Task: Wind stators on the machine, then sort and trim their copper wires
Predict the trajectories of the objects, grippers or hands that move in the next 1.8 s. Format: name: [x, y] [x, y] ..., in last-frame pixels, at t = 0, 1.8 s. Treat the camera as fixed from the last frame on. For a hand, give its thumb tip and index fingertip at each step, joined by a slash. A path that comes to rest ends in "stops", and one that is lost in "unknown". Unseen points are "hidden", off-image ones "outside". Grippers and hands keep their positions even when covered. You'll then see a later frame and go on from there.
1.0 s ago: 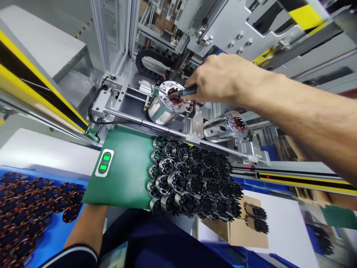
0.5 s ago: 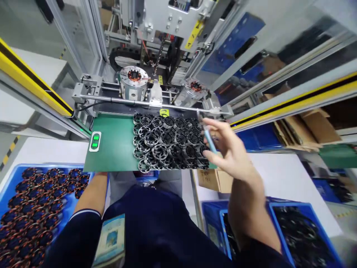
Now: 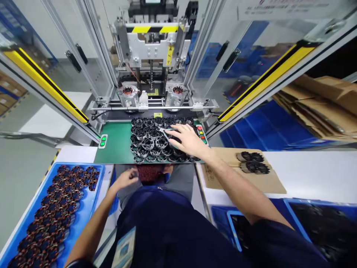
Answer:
copper-wound stator: [128, 91] [104, 140]
copper-wound stator: [177, 90] [178, 69]
left hand: [141, 178]/[137, 173] [111, 147]/[104, 149]
right hand: [170, 138]/[165, 130] [167, 82]/[177, 83]

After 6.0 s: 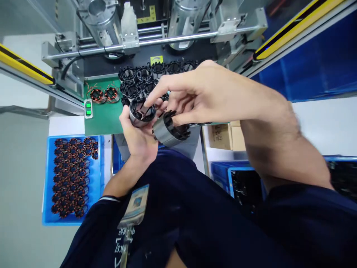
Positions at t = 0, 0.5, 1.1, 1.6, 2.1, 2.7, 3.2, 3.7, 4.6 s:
bare steel stator with black insulation: [171, 129] [173, 106] [158, 106] [164, 109] [164, 111] [165, 114] [167, 107] [152, 108] outside
bare steel stator with black insulation: [142, 112] [156, 131] [159, 136] [161, 144] [150, 154] [157, 147] [155, 139] [149, 143] [146, 134]
right hand: [165, 121]/[147, 112] [158, 107]/[142, 88] [160, 101]/[140, 93] [157, 108]/[142, 106] unknown

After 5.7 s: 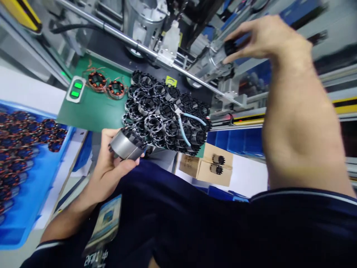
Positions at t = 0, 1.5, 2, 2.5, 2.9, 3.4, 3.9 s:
bare steel stator with black insulation: [230, 48] [228, 42] [223, 48] [218, 53] stops
bare steel stator with black insulation: [128, 144] hidden [73, 138] [124, 124] [159, 131] [168, 139] [160, 132]
right hand: [221, 63]/[224, 40] [218, 63]/[223, 44] [205, 3]/[196, 31] [174, 39]/[175, 23] [176, 107]/[152, 81] [172, 176]/[150, 133] [168, 173]/[137, 112]

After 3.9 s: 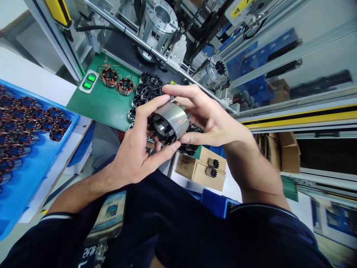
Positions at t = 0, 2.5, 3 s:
bare steel stator with black insulation: [169, 123] hidden [160, 7]
left hand: [181, 146]/[168, 98] [109, 105]/[110, 102] [108, 104]/[109, 103]
right hand: [181, 147]/[162, 89] outside unknown

